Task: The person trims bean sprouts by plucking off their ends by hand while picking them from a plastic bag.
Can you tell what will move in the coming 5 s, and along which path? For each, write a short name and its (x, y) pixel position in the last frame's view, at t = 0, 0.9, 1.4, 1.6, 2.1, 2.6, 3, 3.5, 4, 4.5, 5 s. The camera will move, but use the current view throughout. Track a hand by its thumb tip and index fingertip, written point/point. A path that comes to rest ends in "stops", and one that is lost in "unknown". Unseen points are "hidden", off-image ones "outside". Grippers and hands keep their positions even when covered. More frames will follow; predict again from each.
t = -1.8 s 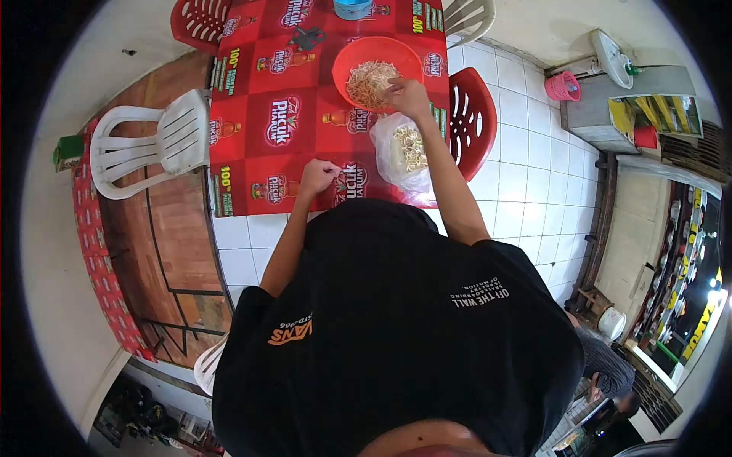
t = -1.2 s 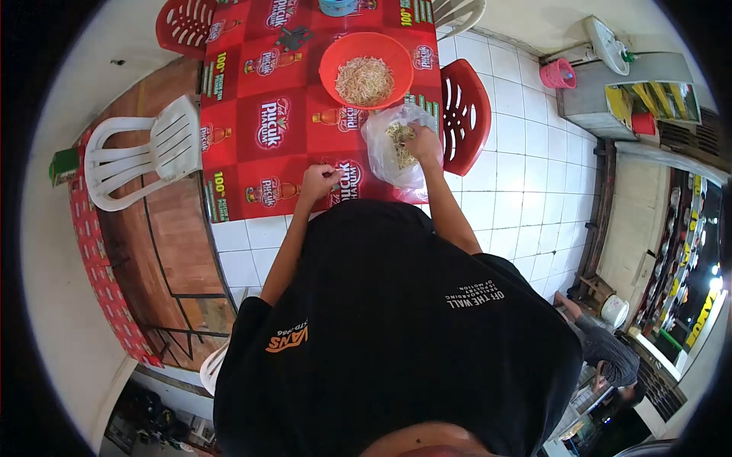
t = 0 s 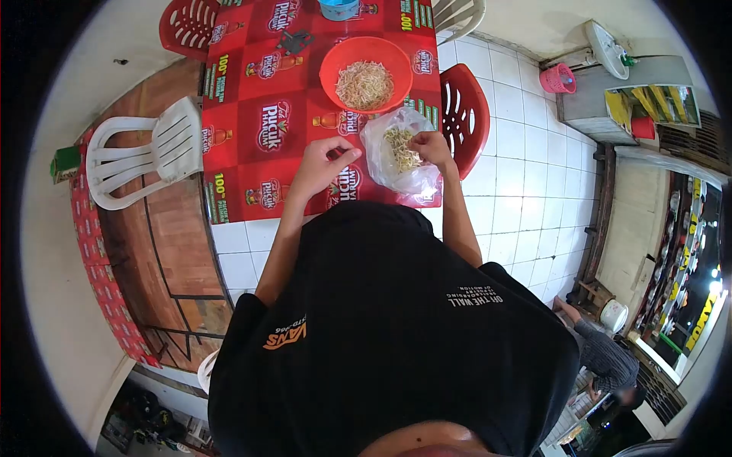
bean sprout: hidden (356, 143) (362, 148) (363, 151) (309, 152) (329, 160) (344, 156) (351, 144) (373, 93) hidden hidden
left hand: (357, 152)/(354, 154) (350, 151)/(348, 146) (357, 154)/(355, 146) (357, 154)/(358, 147) (307, 157)/(307, 151) (328, 165)/(323, 149) (345, 161)/(341, 148) (343, 160)/(344, 153) (342, 163)/(342, 161) (336, 166)/(338, 166) (345, 165)/(345, 165)
right hand: (410, 146)/(411, 146) (369, 143)/(366, 140) (368, 147)/(367, 149) (370, 149)/(366, 154) (340, 171)/(341, 167) (335, 160)/(330, 154) (350, 152)/(348, 151) (358, 139)/(358, 137) (370, 95)/(372, 92) (407, 138)/(410, 134) (403, 149)/(408, 146)

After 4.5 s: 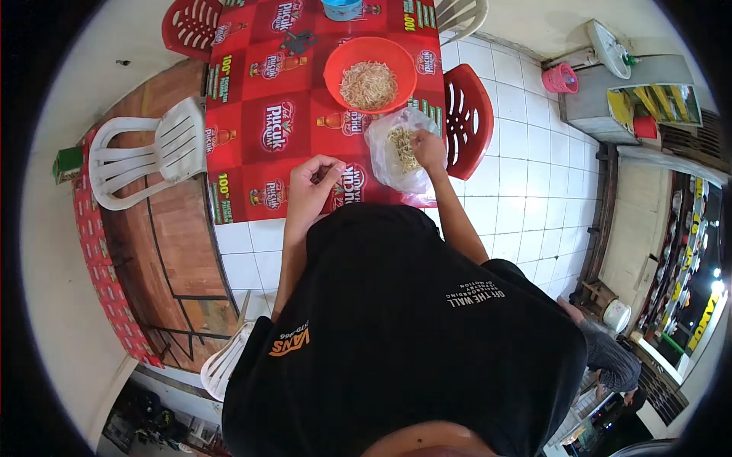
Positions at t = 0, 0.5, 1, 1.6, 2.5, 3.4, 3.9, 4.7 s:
bean sprout: hidden hidden hidden hidden hidden (359, 166) (350, 189) (357, 214)
left hand: (342, 166)/(343, 166) (350, 164)/(351, 165) (352, 164)/(353, 165) (347, 164)/(349, 166) (352, 170)/(355, 170) (359, 172)/(355, 170) (351, 192)/(348, 189) (350, 219)/(349, 213)
right hand: (411, 138)/(415, 134) (407, 149)/(413, 146) (416, 141)/(417, 138) (413, 138)/(414, 136) (413, 154)/(417, 151) (366, 179)/(369, 171) (362, 195)/(364, 187) (363, 205)/(358, 208)

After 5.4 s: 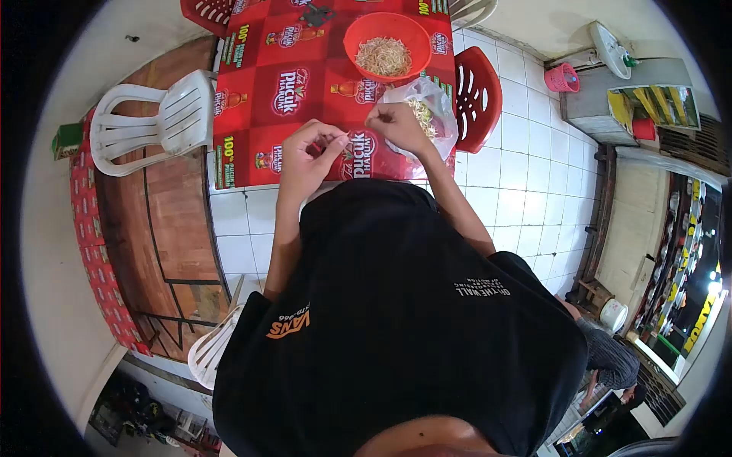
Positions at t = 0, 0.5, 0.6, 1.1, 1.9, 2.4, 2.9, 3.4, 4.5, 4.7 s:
bean sprout: (347, 135) (334, 133) (339, 131) (350, 120) (355, 105) (327, 107) (345, 108) hidden hidden hidden
left hand: (345, 139)/(341, 139) (330, 138)/(330, 138) (333, 136)/(333, 137) (348, 123)/(346, 125) (350, 109)/(351, 114) (323, 107)/(327, 109) (343, 109)/(344, 110) (351, 111)/(350, 115) (358, 108)/(358, 114) (359, 108)/(360, 114)
right hand: (371, 122)/(370, 125) (348, 128)/(343, 127) (348, 129)/(342, 126) (355, 119)/(351, 117) (361, 107)/(364, 110) (350, 116)/(353, 116) (351, 113)/(350, 115) (390, 52)/(397, 52) (425, 113)/(429, 108) (426, 112)/(427, 106)

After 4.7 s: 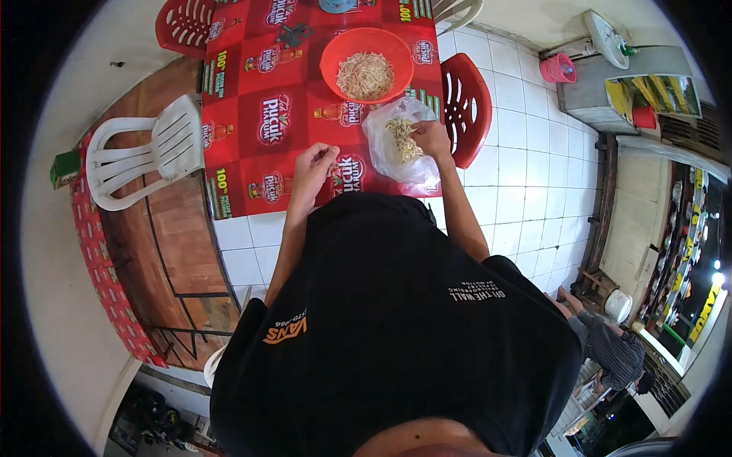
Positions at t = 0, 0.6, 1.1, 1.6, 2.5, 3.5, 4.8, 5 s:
bean sprout: hidden (389, 127) (346, 140) (345, 141) (341, 142) (344, 149) (308, 155) (319, 154)
left hand: (337, 150)/(338, 155) (346, 156)/(349, 150) (345, 148)/(342, 143) (338, 145)/(338, 143) (337, 150)/(336, 140) (339, 152)/(338, 145) (302, 153)/(300, 150) (312, 151)/(311, 148)
right hand: (410, 134)/(412, 127) (392, 130)/(389, 127) (353, 140)/(347, 134) (352, 145)/(346, 138) (343, 146)/(342, 153) (350, 148)/(348, 148) (343, 159)/(341, 156) (335, 148)/(334, 150)

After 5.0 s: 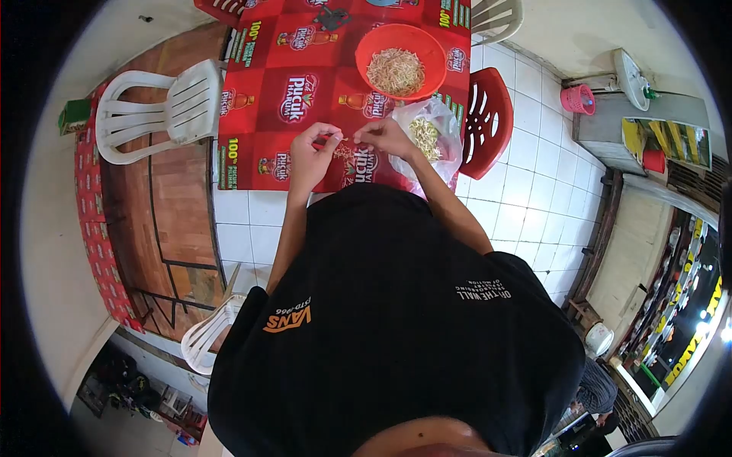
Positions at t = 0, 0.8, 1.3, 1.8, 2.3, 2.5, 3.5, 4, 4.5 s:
bean sprout: hidden hidden hidden hidden (407, 134) (399, 132) (386, 144) (383, 147) (329, 142)
left hand: (338, 134)/(337, 131) (359, 135)/(359, 124) (383, 145)/(386, 141) (390, 148)/(391, 147) (403, 141)/(402, 133) (397, 138)/(396, 132) (378, 145)/(375, 143) (377, 147)/(376, 142) (327, 147)/(325, 138)
right hand: (358, 136)/(356, 138) (415, 90)/(423, 85) (418, 140)/(423, 131) (428, 137)/(431, 135) (413, 136)/(410, 128) (405, 135)/(402, 125) (395, 142)/(387, 142) (395, 145)/(390, 149) (360, 152)/(357, 148)

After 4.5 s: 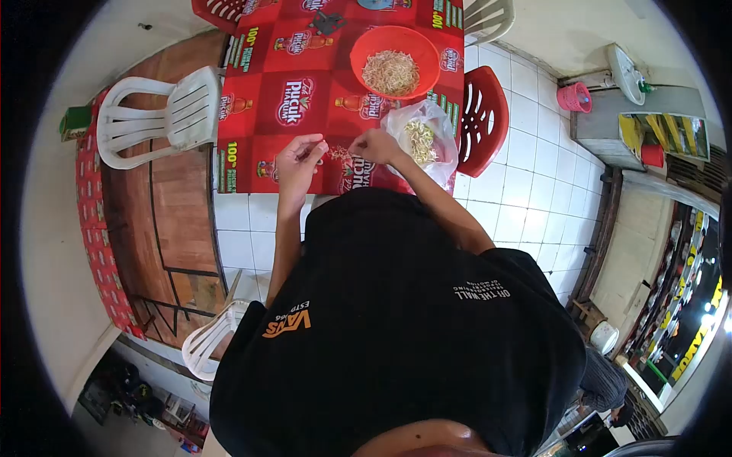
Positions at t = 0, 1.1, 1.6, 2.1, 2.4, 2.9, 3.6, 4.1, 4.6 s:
bean sprout: (325, 139) (402, 78) hidden hidden hidden hidden hidden hidden hidden
bean sprout: hidden hidden hidden hidden hidden (403, 117) (382, 123) (382, 120) (385, 130)
left hand: (323, 145)/(321, 136) (355, 145)/(349, 136) (351, 146)/(349, 145) (347, 147)/(345, 149) (351, 139)/(349, 142) (388, 131)/(388, 117) (368, 116)/(372, 121) (369, 117)/(372, 118) (380, 129)/(379, 129)
right hand: (356, 152)/(353, 148) (401, 82)/(402, 76) (428, 135)/(428, 128) (431, 135)/(430, 134) (431, 137)/(432, 136) (413, 121)/(408, 118) (420, 133)/(420, 125) (399, 127)/(395, 124) (391, 129)/(390, 131)

